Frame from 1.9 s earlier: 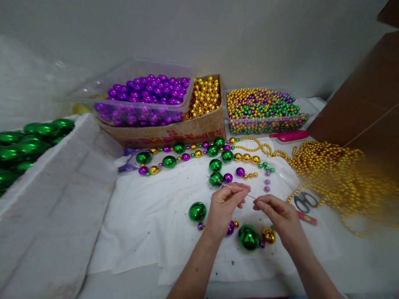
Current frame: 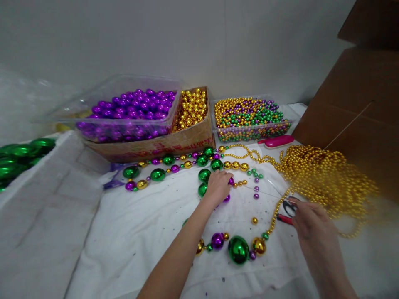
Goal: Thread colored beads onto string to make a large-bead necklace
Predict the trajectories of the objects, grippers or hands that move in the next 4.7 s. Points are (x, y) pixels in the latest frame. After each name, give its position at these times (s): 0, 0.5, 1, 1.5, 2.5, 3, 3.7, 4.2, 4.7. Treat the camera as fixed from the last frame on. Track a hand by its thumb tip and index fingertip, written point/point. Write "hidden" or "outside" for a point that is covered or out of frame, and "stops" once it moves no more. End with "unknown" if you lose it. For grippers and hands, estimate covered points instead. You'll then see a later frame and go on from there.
long threading needle: (268, 194) (267, 202) (265, 199) (250, 211) (226, 217) (201, 223) (199, 220) (199, 209) (226, 193)
medium purple bead: (230, 181) (221, 192) (191, 191) (214, 201) (209, 201) (196, 206) (200, 209) (209, 209) (250, 211)
left hand: (232, 184)/(234, 180) (219, 191)/(222, 186) (188, 192)/(193, 186) (210, 201)/(213, 198) (203, 201)/(207, 200) (189, 205)/(195, 204) (193, 205)/(198, 209) (199, 201)/(208, 201) (227, 189)/(238, 184)
right hand: (299, 205)/(301, 208) (291, 205)/(292, 208) (281, 203)/(283, 206) (276, 217)/(274, 214) (241, 230)/(233, 231) (217, 239)/(205, 238) (216, 233)/(199, 230) (223, 216)/(218, 218) (242, 204)/(241, 209)

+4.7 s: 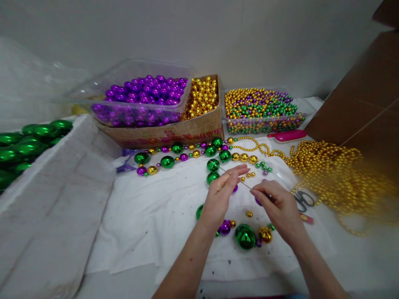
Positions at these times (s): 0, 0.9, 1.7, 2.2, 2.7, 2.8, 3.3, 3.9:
long threading needle: (237, 180) (270, 179) (292, 179) (292, 181) (272, 187) (272, 187) (254, 190) (276, 173)
medium purple bead: (259, 200) (270, 208) stops
small green bead: (257, 165) (257, 165) hidden hidden (238, 181) (238, 182) (249, 186) (267, 200)
left hand: (240, 176)/(250, 172) (252, 169)/(266, 173) (260, 170)/(269, 170) (252, 171)/(255, 168) (236, 180)/(240, 179) (236, 181)/(239, 179) (247, 180)/(250, 179) (247, 166)/(249, 160)
right hand: (252, 192)/(251, 196) (286, 185)/(281, 183) (317, 187)/(316, 190) (318, 185)/(318, 188) (304, 194)/(304, 192) (302, 194)/(302, 193) (262, 191)/(259, 193) (280, 181)/(280, 185)

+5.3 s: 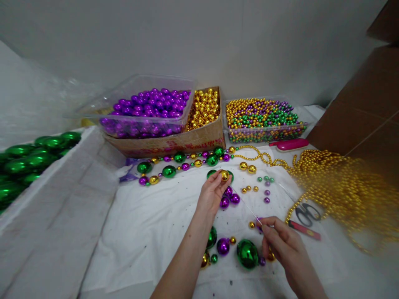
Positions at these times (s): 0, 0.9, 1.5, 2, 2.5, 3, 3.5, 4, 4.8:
long threading needle: (251, 208) (248, 205) (249, 190) (241, 182) (222, 201) (224, 201) (236, 190) (286, 188) (259, 202)
medium purple bead: (261, 224) (261, 224) (259, 227) (236, 215) (229, 225) (237, 227) (241, 226) stops
small green bead: hidden hidden (270, 234) (248, 215) (234, 226) (240, 230) (249, 235) stops
medium gold bead: (224, 175) (229, 180) (221, 171) (210, 177) (212, 189) (215, 192) (246, 198) (279, 237) (279, 237)
small purple bead: (267, 200) (267, 200) (267, 200) (267, 200) hidden hidden hidden (267, 200) (239, 184)
small gold bead: (252, 224) (252, 224) (251, 226) (229, 212) (226, 217) (230, 219) stops
left hand: (223, 176)/(221, 172) (230, 183)/(222, 170) (218, 168)/(218, 165) (207, 174)/(210, 171) (207, 186)/(212, 186) (210, 188)/(216, 187) (235, 187)/(240, 186) (268, 199)/(275, 196) (239, 184)/(240, 182)
right hand: (263, 225)/(257, 228) (262, 223)/(257, 225) (262, 202)/(262, 202) (267, 187)/(263, 182) (246, 215)/(228, 208) (243, 216)/(225, 207) (257, 209)/(254, 194) (295, 198)/(287, 193) (279, 221)/(269, 217)

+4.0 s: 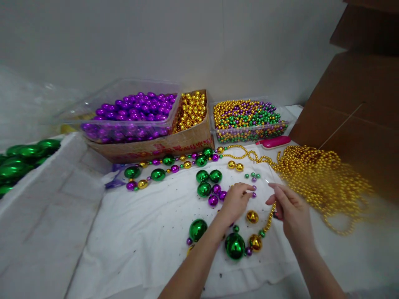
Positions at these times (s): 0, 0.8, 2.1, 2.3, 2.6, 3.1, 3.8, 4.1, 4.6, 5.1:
long threading needle: (267, 182) (244, 197) (243, 201) (243, 199) (244, 201) (235, 192) (238, 188) (233, 190) (229, 204) (236, 202)
small purple bead: (254, 195) (227, 182) (225, 182) (223, 182) (223, 182) (242, 202) (254, 234) stops
left hand: (253, 194)/(259, 191) (226, 182)/(227, 180) (223, 183)/(224, 180) (222, 183)/(223, 181) (223, 184)/(223, 181) (232, 183)/(234, 185) (208, 187)/(200, 187) (207, 188)/(204, 184) (197, 184)/(201, 181) (211, 195)/(204, 181)
right hand: (274, 190)/(268, 186) (261, 213)/(254, 210) (260, 215)/(253, 213) (261, 215)/(254, 214) (259, 216)/(253, 214) (246, 200)/(244, 193) (248, 201)/(244, 204) (244, 207)/(241, 209) (244, 220)/(240, 225) (255, 217)/(251, 216)

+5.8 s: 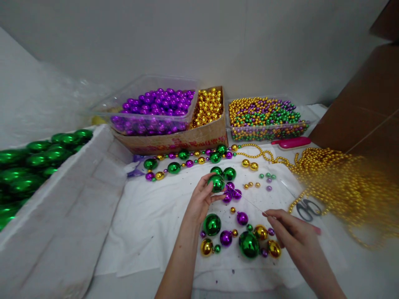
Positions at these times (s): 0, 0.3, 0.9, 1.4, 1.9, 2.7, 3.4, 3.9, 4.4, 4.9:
long threading needle: (247, 201) (247, 203) (248, 205) (245, 203) (243, 202) (243, 194) (234, 193) (225, 193) (219, 196) (223, 188)
large green bead: (216, 184) (215, 182) (216, 182) (223, 185) (225, 186) (230, 188) (222, 188) (216, 191) (209, 191) (208, 191)
left hand: (213, 183)/(215, 176) (213, 184)/(214, 173) (214, 184)/(215, 176) (223, 190)/(221, 178) (219, 183)/(221, 176) (222, 181)/(232, 184) (215, 184)/(226, 185) (208, 186)/(218, 187) (201, 187)/(212, 186) (200, 187)/(211, 186)
right hand: (269, 220)/(263, 218) (269, 220)/(262, 219) (272, 224)/(264, 223) (261, 219)/(254, 218) (258, 216)/(254, 216) (257, 210)/(243, 199) (247, 209)/(234, 199) (236, 206)/(223, 201) (232, 210)/(220, 203) (225, 207)/(214, 202)

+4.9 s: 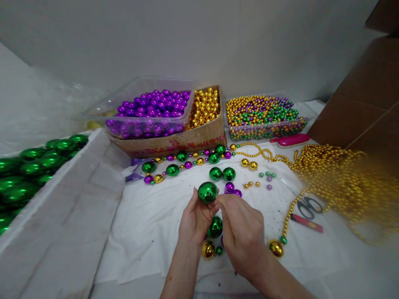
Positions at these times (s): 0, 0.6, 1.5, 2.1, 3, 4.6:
long threading needle: (221, 191) (226, 182) (274, 167) (317, 144) (260, 196) (249, 174)
small green bead: (250, 227) (250, 227) (250, 227) (225, 218) (222, 224) hidden
small purple bead: hidden (241, 207) (241, 212) (241, 215) stops
large green bead: (208, 193) (223, 187) (263, 204) (268, 207) (261, 222) (261, 222)
small gold bead: (246, 186) (246, 186) (246, 186) (246, 186) (236, 177) (275, 214)
partly strung bead necklace: (219, 250) (219, 250) (219, 250) (251, 244) stops
left hand: (199, 189)/(211, 188) (209, 172)/(218, 171) (249, 181)/(251, 165) (223, 222)/(229, 219) (235, 176)/(238, 174) (253, 177)/(257, 180)
right hand: (224, 210)/(213, 206) (243, 193)/(236, 183) (284, 175)/(281, 178) (321, 183)/(320, 187) (277, 214)/(270, 215) (268, 196)/(261, 185)

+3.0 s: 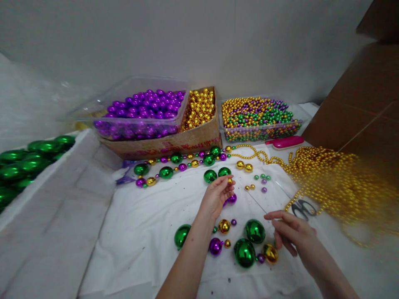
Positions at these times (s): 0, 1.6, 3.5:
long threading needle: (254, 200) (242, 179) outside
small gold bead: (230, 180) (267, 221) hidden
partly strung bead necklace: (244, 252) (244, 252) (237, 246)
left hand: (229, 180)/(233, 177) (246, 182)/(250, 185) (246, 210)/(247, 213)
right hand: (271, 219)/(264, 220) (261, 202)/(254, 190) outside

